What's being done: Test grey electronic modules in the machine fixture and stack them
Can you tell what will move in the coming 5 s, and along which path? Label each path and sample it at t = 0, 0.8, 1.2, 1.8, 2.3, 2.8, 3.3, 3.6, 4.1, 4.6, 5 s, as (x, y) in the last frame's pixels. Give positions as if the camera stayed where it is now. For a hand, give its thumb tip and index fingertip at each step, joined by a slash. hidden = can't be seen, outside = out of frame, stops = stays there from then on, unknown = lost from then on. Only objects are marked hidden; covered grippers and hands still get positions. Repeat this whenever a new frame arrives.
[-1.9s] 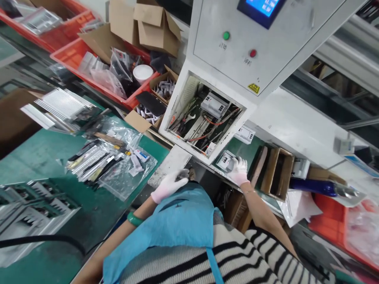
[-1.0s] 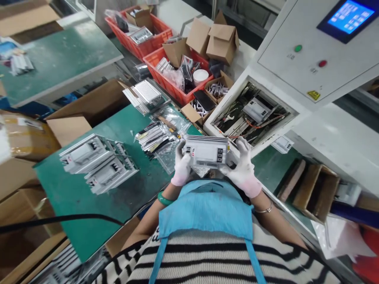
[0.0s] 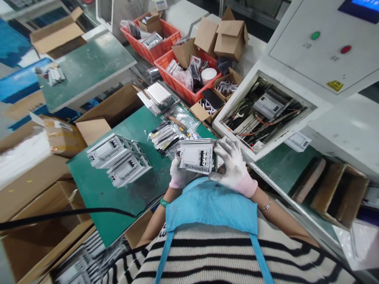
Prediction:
grey electronic module: (197, 156) (204, 152) (203, 153) (201, 161) (202, 161) (201, 162) (202, 161) (204, 161) (212, 159) (226, 160) (220, 156)
left hand: (180, 154)/(191, 149) (192, 156)/(184, 144) (188, 156)/(184, 145) (185, 156)/(195, 154) (188, 157)/(194, 156) (187, 157)/(193, 155) (186, 155)/(191, 152) (188, 156)/(191, 152) (196, 159)/(193, 147) (213, 167)/(202, 145) (215, 164)/(205, 146)
right hand: (207, 175)/(213, 150) (206, 187)/(200, 178) (223, 171)/(217, 162) (222, 152)/(218, 147) (220, 153)/(216, 150) (219, 155)/(217, 152) (220, 156)/(220, 152) (222, 157)/(222, 152) (234, 150)/(229, 150) unknown

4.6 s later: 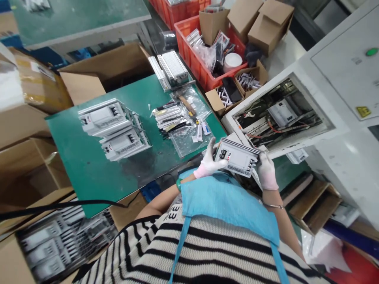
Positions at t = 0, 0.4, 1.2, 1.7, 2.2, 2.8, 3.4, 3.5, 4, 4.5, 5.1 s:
grey electronic module: (238, 158) (228, 152) (230, 140) (235, 140) stops
grey electronic module: (298, 155) (298, 155) (298, 155) (298, 155) (294, 148) (269, 164) (271, 157) (260, 151) (210, 143) (207, 146) (215, 147)
left hand: (227, 162)/(214, 137) (225, 159)/(214, 138) (198, 153)/(193, 151) (211, 150)/(205, 148) (225, 147)/(216, 146) (241, 149)/(231, 147) (265, 170)/(258, 141) (256, 161)/(246, 135) (190, 142)/(190, 131) (187, 145)/(185, 131) (203, 150)/(193, 133)

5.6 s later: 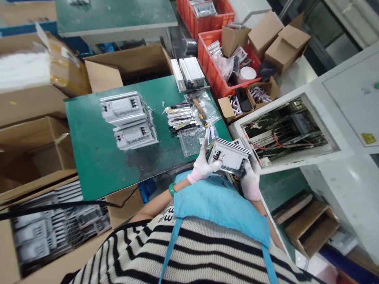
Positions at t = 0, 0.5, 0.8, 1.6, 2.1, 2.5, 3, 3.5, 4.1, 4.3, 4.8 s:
grey electronic module: (229, 157) (228, 157) (227, 157) (212, 153) (214, 152) (218, 153) (217, 153) (216, 152) (224, 155) stops
left hand: (221, 163)/(205, 140) (221, 167)/(206, 141) (218, 165)/(207, 141) (194, 151)/(193, 140) (195, 151)/(193, 140) (200, 153)/(196, 139) (199, 154)/(194, 139) (201, 154)/(193, 136) (211, 159)/(199, 136) (212, 159)/(199, 137) (218, 159)/(202, 139)
right hand: (246, 161)/(246, 151) (244, 161)/(243, 152) (243, 160)/(243, 150) (225, 164)/(231, 148) (223, 164)/(229, 149) (231, 163)/(234, 150) (230, 164)/(234, 150) (227, 167)/(221, 158) (232, 169)/(227, 157) (238, 166)/(248, 151) (221, 162)/(218, 151)

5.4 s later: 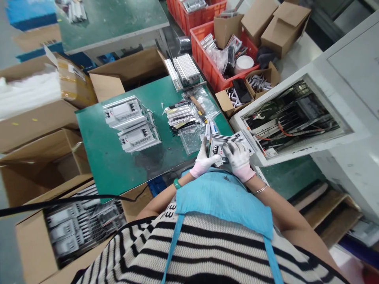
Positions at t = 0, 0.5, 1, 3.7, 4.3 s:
grey electronic module: (226, 149) (249, 154) (264, 154) (290, 113) (292, 112)
left hand: (220, 156)/(205, 136) (195, 148)/(194, 146) (183, 140)/(170, 135) (178, 140)/(174, 131) (177, 138)/(175, 139)
right hand: (226, 154)/(221, 145) (246, 162)/(249, 148) (259, 164)/(265, 150) (279, 121)/(296, 105) (278, 120)/(288, 112)

